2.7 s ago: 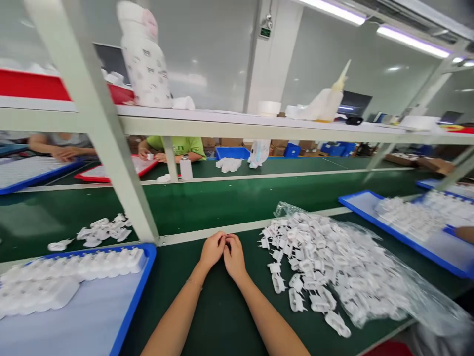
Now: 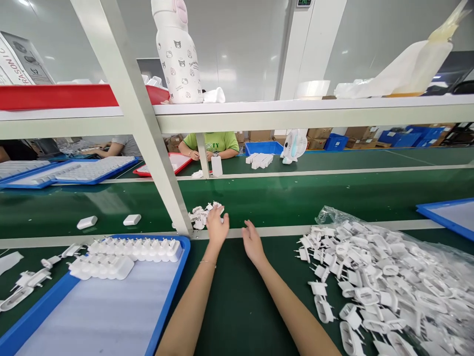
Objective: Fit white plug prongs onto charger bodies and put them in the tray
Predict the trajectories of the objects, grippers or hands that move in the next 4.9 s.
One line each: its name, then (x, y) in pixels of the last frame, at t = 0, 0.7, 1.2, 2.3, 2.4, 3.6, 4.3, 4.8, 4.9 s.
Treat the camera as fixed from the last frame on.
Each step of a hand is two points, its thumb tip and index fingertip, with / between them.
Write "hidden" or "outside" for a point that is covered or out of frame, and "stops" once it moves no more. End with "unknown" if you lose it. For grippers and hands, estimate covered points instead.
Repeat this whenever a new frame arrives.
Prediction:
bunch of white plug prongs: (204, 215) (220, 211) (224, 212) (338, 247) (328, 245) hidden hidden hidden hidden
white plug prong piece: (123, 226) (123, 226) (123, 226) (123, 226) (123, 226) (327, 245) hidden hidden hidden
white charger body: (132, 220) (132, 220) (132, 220) (132, 220) (132, 220) (132, 220) (221, 214) (276, 255) (271, 262)
left hand: (226, 216)/(226, 209) (215, 205)/(216, 204) (218, 205)/(218, 200) (322, 226)/(321, 220) (293, 211)/(291, 204) (347, 259)/(348, 247) (223, 216)/(219, 210) (274, 263)/(282, 255) (274, 266)/(279, 245)
right hand: (244, 229)/(244, 222) (224, 201)/(224, 200) unknown

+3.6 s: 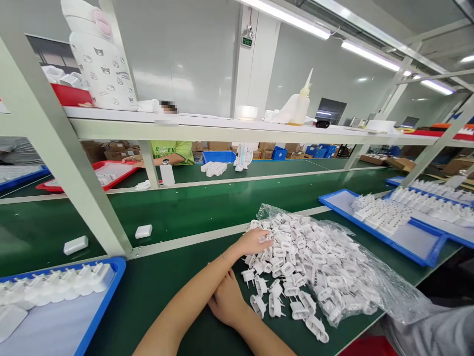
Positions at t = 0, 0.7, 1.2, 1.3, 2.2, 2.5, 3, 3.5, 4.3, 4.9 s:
white charger body: (144, 231) (167, 226) (217, 252) (212, 260) (214, 263) (208, 253) (206, 254) (207, 257) (186, 281) (186, 281)
white charger body: (76, 245) (76, 245) (76, 245) (76, 245) (76, 245) (76, 245) (76, 245) (76, 245) (192, 223) (205, 248)
white plug prong piece: hidden hidden hidden (257, 249) (224, 248) (225, 245) (209, 247) (208, 250) (186, 275) (186, 275)
left hand: (271, 243)/(272, 234) (171, 228)/(167, 222) (219, 263)/(227, 253) (219, 265)/(224, 244) (221, 270)/(215, 260) (210, 259)/(210, 253) (210, 261)/(209, 255) (206, 254)/(209, 252) (193, 227)/(193, 216) (209, 256)/(206, 253)
right hand: (207, 292)/(201, 277) (236, 262)/(229, 251) (257, 257)/(256, 252) (251, 252)/(254, 248) (227, 241)/(230, 247) (228, 240)/(231, 239) (211, 249)/(208, 244) (210, 252)/(206, 248) (205, 258)/(202, 246) (230, 239)/(228, 233)

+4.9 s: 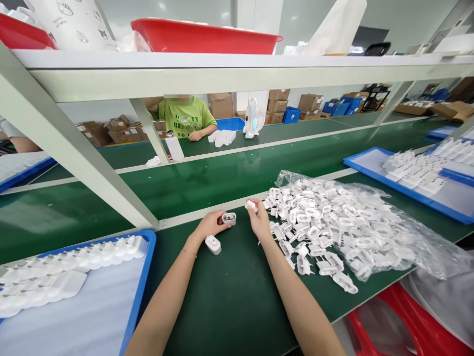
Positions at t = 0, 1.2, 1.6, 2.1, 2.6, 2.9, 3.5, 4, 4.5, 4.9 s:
white charger body: (213, 245) (213, 245) (213, 245) (213, 245) (213, 245) (213, 245) (210, 249) (107, 261) (70, 297) (74, 288)
white charger body: (229, 219) (230, 222) (229, 222) (233, 224) (232, 224) (231, 226) (219, 241) (125, 252) (89, 291) (94, 280)
white plug prong piece: (212, 240) (212, 240) (212, 240) (212, 240) (212, 240) (212, 240) (209, 244) (104, 255) (69, 290) (72, 281)
white plug prong piece: (251, 206) (232, 214) (230, 217) (231, 218) (232, 219) (231, 221) (217, 236) (122, 247) (88, 285) (93, 274)
left hand: (231, 224)/(228, 221) (232, 229)/(229, 222) (231, 229)/(228, 225) (228, 223)/(231, 219) (229, 221)/(228, 222) (220, 220)/(222, 219) (217, 258)/(216, 230) (135, 262)/(117, 248) (97, 292)/(59, 300) (101, 282)/(63, 299)
right hand: (250, 207)/(247, 202) (235, 215)/(233, 213) (234, 217)/(230, 217) (234, 218)/(229, 218) (234, 221)/(231, 220) (234, 226)/(228, 216) (232, 243)/(218, 242) (228, 240)/(220, 232) (225, 241)/(219, 236) (225, 242)/(219, 237)

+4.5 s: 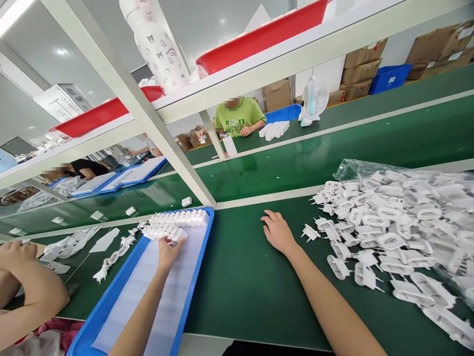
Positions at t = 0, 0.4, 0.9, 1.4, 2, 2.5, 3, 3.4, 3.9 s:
white charger body: (187, 202) (187, 202) (187, 202) hidden hidden (236, 188) (243, 204) (246, 201) (253, 207)
white plug prong piece: hidden hidden hidden (309, 231) (309, 231) (309, 231) (309, 231) (309, 229) (305, 207)
left hand: (184, 237)/(169, 236) (186, 232)/(171, 235) (182, 232)/(171, 234) (246, 217)/(244, 200) (228, 202)/(225, 193) (249, 197)/(246, 186) (260, 206)/(259, 196) (260, 200)/(266, 196) (273, 214)/(271, 197)
right hand: (267, 225)/(262, 220) (267, 225)/(262, 220) (267, 226)/(262, 221) (267, 226)/(261, 220) (263, 224)/(261, 222) (264, 222)/(258, 220) (274, 209)/(270, 205) (320, 232)/(300, 222) (295, 205)/(302, 204)

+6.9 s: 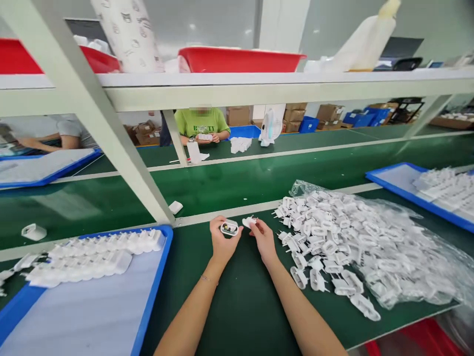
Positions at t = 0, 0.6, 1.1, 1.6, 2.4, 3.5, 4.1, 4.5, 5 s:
white charger body: (229, 228) (221, 223) (238, 233) (238, 231) (237, 233) (152, 257) hidden hidden hidden
white charger body: (176, 208) (176, 208) (176, 208) (176, 208) (176, 208) (176, 208) (237, 194) (224, 226) (237, 229)
white plug prong piece: (249, 222) (243, 223) (252, 218) (238, 226) (238, 229) (152, 251) hidden hidden hidden
white plug prong piece: hidden hidden hidden hidden hidden hidden hidden (288, 202) (248, 213)
left hand: (238, 227)/(224, 223) (232, 222)/(219, 219) (236, 237)/(237, 229) (238, 237)/(237, 231) (237, 235)/(239, 230) (166, 245)/(158, 261) (251, 194)/(244, 183) (239, 231)/(230, 210) (239, 232)/(233, 215)
right hand: (250, 222)/(248, 220) (247, 222)/(245, 222) (252, 220)/(251, 220) (243, 227)/(238, 227) (242, 234)/(238, 228) (237, 234)/(231, 239) (266, 219)/(262, 207) (273, 211)/(265, 205) (248, 210)/(248, 207)

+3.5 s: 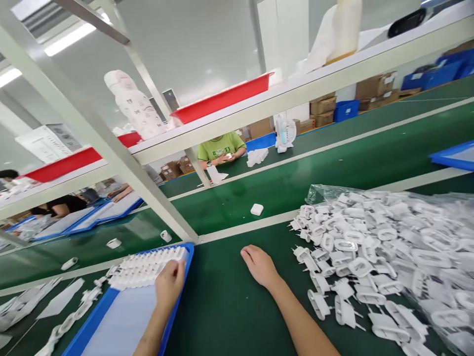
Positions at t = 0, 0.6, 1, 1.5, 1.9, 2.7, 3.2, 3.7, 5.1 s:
white charger body: (256, 210) (260, 207) (251, 241) (267, 244) (266, 243) (266, 244) (268, 247) (263, 239) (184, 271)
white charger body: (166, 236) (166, 236) (166, 236) (166, 236) (166, 236) (166, 236) (166, 236) (166, 236) (235, 216)
white plug prong piece: hidden hidden (303, 213) (257, 228) (253, 230) (244, 239) (243, 240) (245, 238) (167, 269)
left hand: (186, 259)/(181, 273) (264, 208)/(256, 197) (252, 247)/(242, 226) (251, 248)/(245, 231) (246, 248)/(243, 232) (246, 248)/(245, 236) (242, 243)/(244, 244) (241, 241)/(244, 242) (167, 280)/(173, 268)
right hand: (244, 250)/(241, 256) (277, 234)/(272, 221) (286, 224)/(278, 219) (255, 225)/(258, 222) (253, 231)/(254, 227) (248, 240)/(245, 238) (248, 241)/(245, 239) (250, 245)/(246, 239) (240, 214)/(242, 210)

